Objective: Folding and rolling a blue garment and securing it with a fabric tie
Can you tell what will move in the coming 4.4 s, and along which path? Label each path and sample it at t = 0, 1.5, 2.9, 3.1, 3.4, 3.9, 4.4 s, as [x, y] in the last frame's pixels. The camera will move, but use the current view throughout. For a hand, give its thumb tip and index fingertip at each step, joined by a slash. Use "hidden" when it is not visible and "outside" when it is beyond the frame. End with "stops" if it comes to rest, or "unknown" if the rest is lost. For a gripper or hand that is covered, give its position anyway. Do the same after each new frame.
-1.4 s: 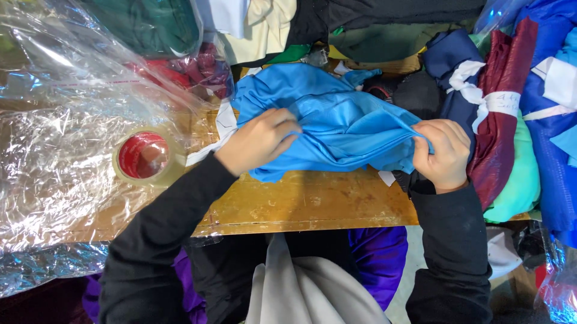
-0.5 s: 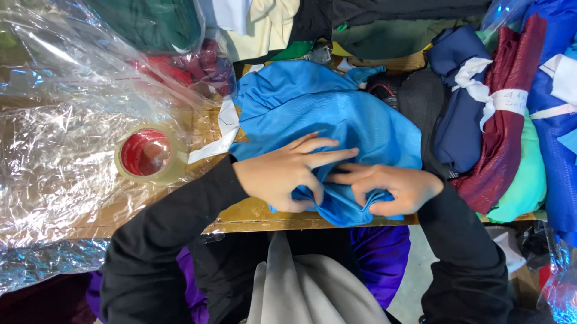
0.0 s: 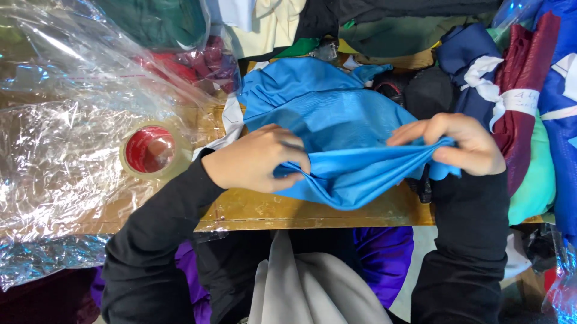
light blue garment: [334, 135] [354, 116] [340, 109] [332, 125] [338, 87] [344, 65] [309, 175]
left hand: [303, 179]/[306, 178] [280, 137]/[269, 130] [236, 79]/[246, 81] [289, 175]/[275, 110] [248, 24]/[240, 29] [211, 7]/[208, 18] [270, 159]/[298, 135]
right hand: [434, 155]/[433, 152] [502, 35]/[504, 29] [448, 55]/[447, 49] [396, 167]/[388, 96] [449, 40]/[443, 30] [488, 1]/[479, 7] [391, 72]/[390, 51]

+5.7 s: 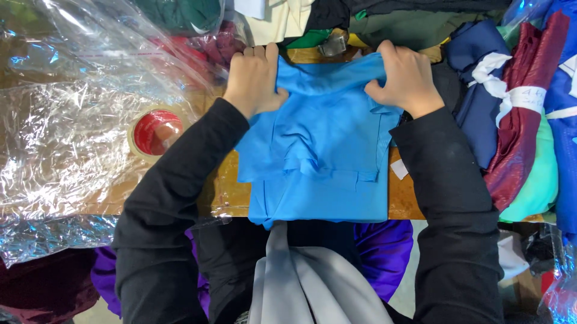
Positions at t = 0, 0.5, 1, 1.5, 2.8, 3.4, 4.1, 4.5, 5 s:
light blue garment: [320, 140] [318, 134] [318, 135] [318, 133] [325, 115] [325, 113] [330, 138] stops
left hand: [281, 86]/[266, 57] [276, 45]/[276, 37] [269, 54]/[276, 36] [257, 59]/[266, 44] [258, 38]/[221, 29] [260, 25]/[250, 13] [286, 114]/[293, 101] [308, 127]/[305, 113] [305, 117]/[303, 109]
right hand: [374, 79]/[384, 61] [374, 52]/[367, 50] [369, 77]/[369, 64] [386, 47]/[379, 42] [447, 10]/[434, 6] [444, 4]/[435, 10] [429, 67]/[422, 75] stops

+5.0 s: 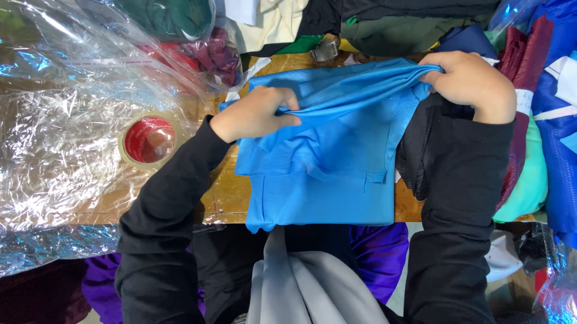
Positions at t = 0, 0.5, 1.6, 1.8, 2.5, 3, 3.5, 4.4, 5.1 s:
light blue garment: [325, 144] [324, 129] [319, 121] [331, 95] [311, 118] [307, 142] [307, 137] [308, 142] [305, 148]
small shiny silver object: [325, 50] [325, 50] [325, 50] [325, 50] [325, 50] [325, 50] [325, 50] [325, 50] [318, 62]
left hand: [298, 122]/[296, 114] [290, 79]/[280, 73] [236, 45]/[236, 45] outside [250, 159]/[249, 151] [250, 179]/[248, 180] [253, 165]/[259, 147] [288, 216]/[303, 194] [295, 211]/[307, 196]
right hand: [420, 73]/[416, 79] [438, 48]/[427, 54] [396, 45]/[403, 43] [404, 34]/[396, 39] [393, 140]/[385, 141] [380, 172]/[366, 152] [382, 148]/[363, 137] [358, 169]/[341, 168] [323, 86]/[319, 78]

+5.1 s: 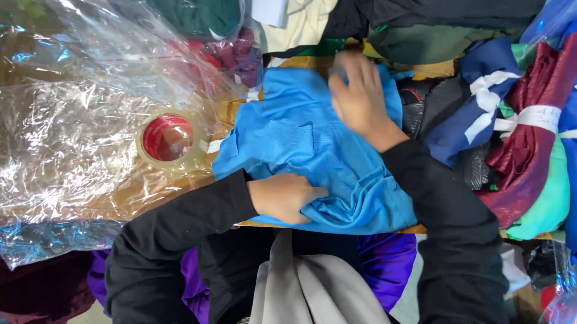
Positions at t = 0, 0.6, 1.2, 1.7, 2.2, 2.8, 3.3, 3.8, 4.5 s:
light blue garment: [320, 153] [319, 157] [327, 153] [321, 156] [317, 154] [326, 153] [333, 150] [399, 62] [325, 128]
small shiny silver object: [340, 67] [348, 106] [445, 41] [339, 43] [344, 45] [351, 47] stops
left hand: [307, 217]/[320, 201] [310, 219]/[326, 197] [311, 220]/[311, 213] [309, 218]/[309, 212] [310, 220]/[316, 209] [314, 217]/[317, 199] [282, 183]/[265, 166] [285, 71]/[294, 83] [261, 184]/[259, 181]
right hand: [341, 91]/[339, 82] [348, 119]/[342, 91] [455, 44]/[475, 35] [334, 60]/[333, 59] [340, 60]/[341, 65] [372, 221]/[356, 189] [389, 182]/[402, 175] [547, 99]/[513, 72] [392, 178]/[384, 171]

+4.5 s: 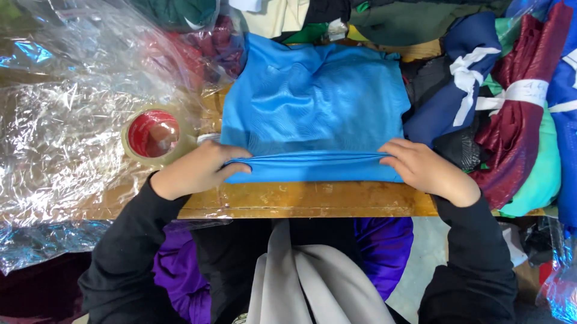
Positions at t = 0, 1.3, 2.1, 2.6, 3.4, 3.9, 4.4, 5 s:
light blue garment: [314, 115] [309, 124] [308, 128] [307, 128] [305, 120] [314, 113] [326, 44] [308, 121]
left hand: [251, 174]/[249, 172] [241, 172]/[226, 177] [240, 172]/[239, 165] [251, 181]/[235, 158] [249, 168]/[251, 164] [215, 104]/[223, 94] unknown
right hand: [384, 162]/[377, 156] [377, 163]/[371, 160] [391, 160]/[393, 143] [344, 197]/[340, 168] [374, 169]/[363, 157] [397, 102]/[397, 92] [507, 74]/[506, 39] [395, 154]/[385, 152]

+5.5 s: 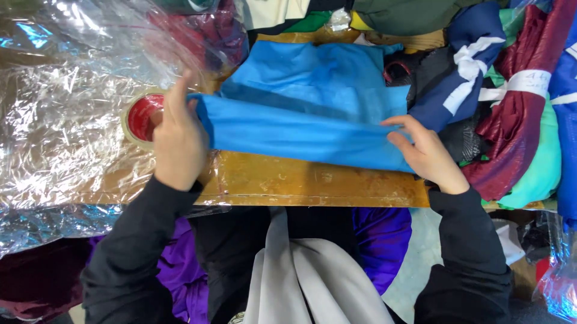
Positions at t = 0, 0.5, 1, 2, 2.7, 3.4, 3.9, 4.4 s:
light blue garment: [309, 106] [313, 114] [312, 113] [306, 119] [307, 118] [307, 115] [312, 94] [314, 66]
left hand: [195, 107]/[193, 82] [262, 175]/[261, 142] [262, 159]/[264, 124] [233, 181]/[229, 180] [222, 165]/[197, 144] [272, 172]/[275, 154] [206, 103]/[210, 105] [187, 79]/[184, 56]
right hand: [391, 132]/[383, 123] [358, 173]/[352, 151] [358, 153]/[352, 134] [382, 175]/[374, 174] [382, 165]/[386, 148] [367, 159]/[364, 160] [397, 128]/[391, 115] [436, 55]/[440, 39]

